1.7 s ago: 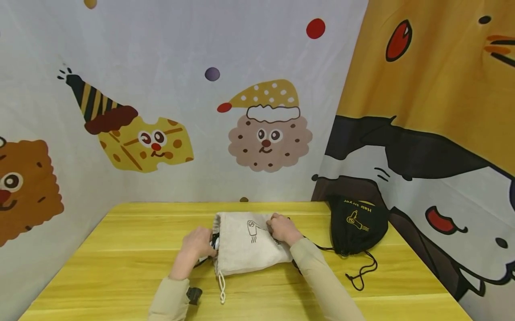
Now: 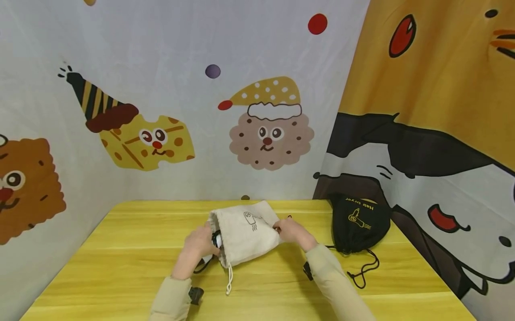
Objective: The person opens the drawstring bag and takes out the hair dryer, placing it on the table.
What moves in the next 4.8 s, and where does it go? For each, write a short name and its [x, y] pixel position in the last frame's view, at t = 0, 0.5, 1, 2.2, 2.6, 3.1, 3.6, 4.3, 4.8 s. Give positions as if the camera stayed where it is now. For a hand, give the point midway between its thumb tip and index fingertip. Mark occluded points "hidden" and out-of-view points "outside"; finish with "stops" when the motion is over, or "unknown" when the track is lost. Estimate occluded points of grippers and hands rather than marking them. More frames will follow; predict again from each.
white hair dryer with black cord: [218, 240] [218, 239] [218, 239] [213, 239] [212, 239] [210, 241] [210, 241] stops
left hand: [215, 242] [217, 245] [217, 243] [209, 243] [207, 243] [205, 247] [204, 248] [202, 249] [197, 251]

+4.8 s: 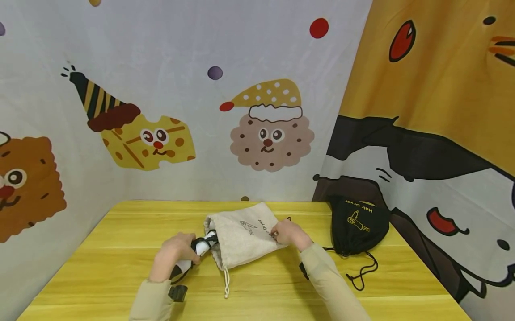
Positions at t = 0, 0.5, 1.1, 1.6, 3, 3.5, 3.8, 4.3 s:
right hand: [274, 236] [274, 237] [271, 231] [271, 240] [269, 232] [264, 226] [260, 223] [261, 227]

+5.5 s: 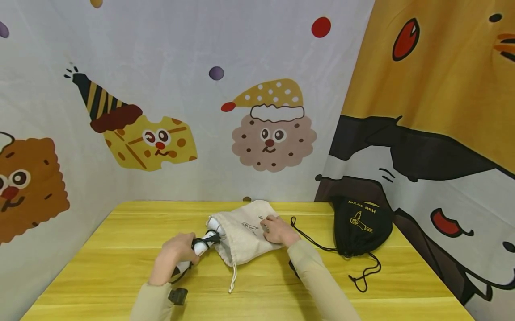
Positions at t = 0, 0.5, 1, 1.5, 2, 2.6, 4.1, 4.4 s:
white hair dryer with black cord: [207, 241] [206, 241] [205, 241] [204, 242] [203, 242] [202, 242] [188, 240] [170, 234]
left hand: [196, 255] [193, 260] [192, 261] [190, 262] [188, 262] [188, 262] [168, 264] [154, 258]

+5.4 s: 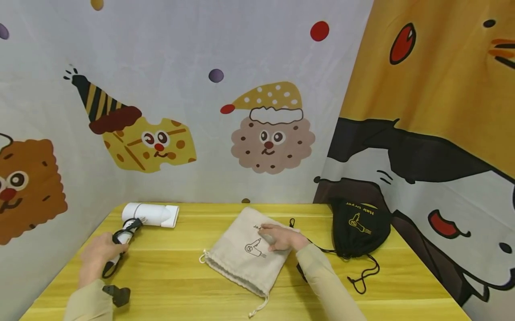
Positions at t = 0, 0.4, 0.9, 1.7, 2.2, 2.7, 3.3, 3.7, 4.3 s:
beige drawstring bag: [249, 251] [251, 251] [252, 251] [249, 246] [227, 241] [209, 238] [204, 237] stops
black drawstring bag: [359, 226] [359, 226] [360, 222] [355, 223] [338, 222] [323, 222] [298, 224] [282, 224] [280, 225]
left hand: [119, 248] [120, 246] [208, 236] [239, 265] [220, 261] [204, 257] [199, 256] [205, 256] [268, 247]
right hand: [265, 242] [272, 233] [342, 221] [341, 230] [327, 230] [313, 230] [288, 233] [272, 236] [281, 241]

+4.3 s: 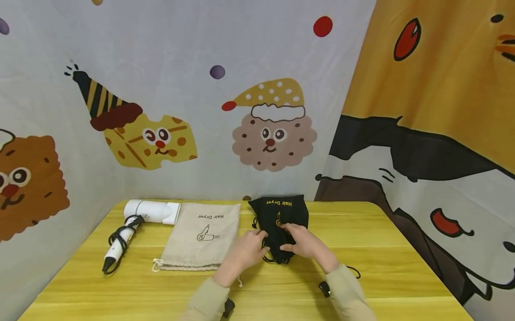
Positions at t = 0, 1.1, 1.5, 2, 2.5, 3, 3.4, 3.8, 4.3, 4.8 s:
left hand: [269, 244] [281, 252] [278, 248] [275, 244] [273, 243] [273, 245] [278, 244] [273, 244] stops
right hand: [282, 239] [289, 251] [288, 246] [290, 241] [291, 241] stops

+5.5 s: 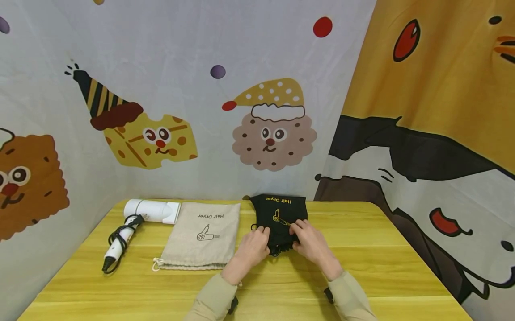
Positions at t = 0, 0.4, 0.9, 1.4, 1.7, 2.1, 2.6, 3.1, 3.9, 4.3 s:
right hand: [294, 240] [294, 240] [295, 241] [297, 241] [299, 241] [300, 242] [303, 242] [305, 242] [312, 243] [315, 242]

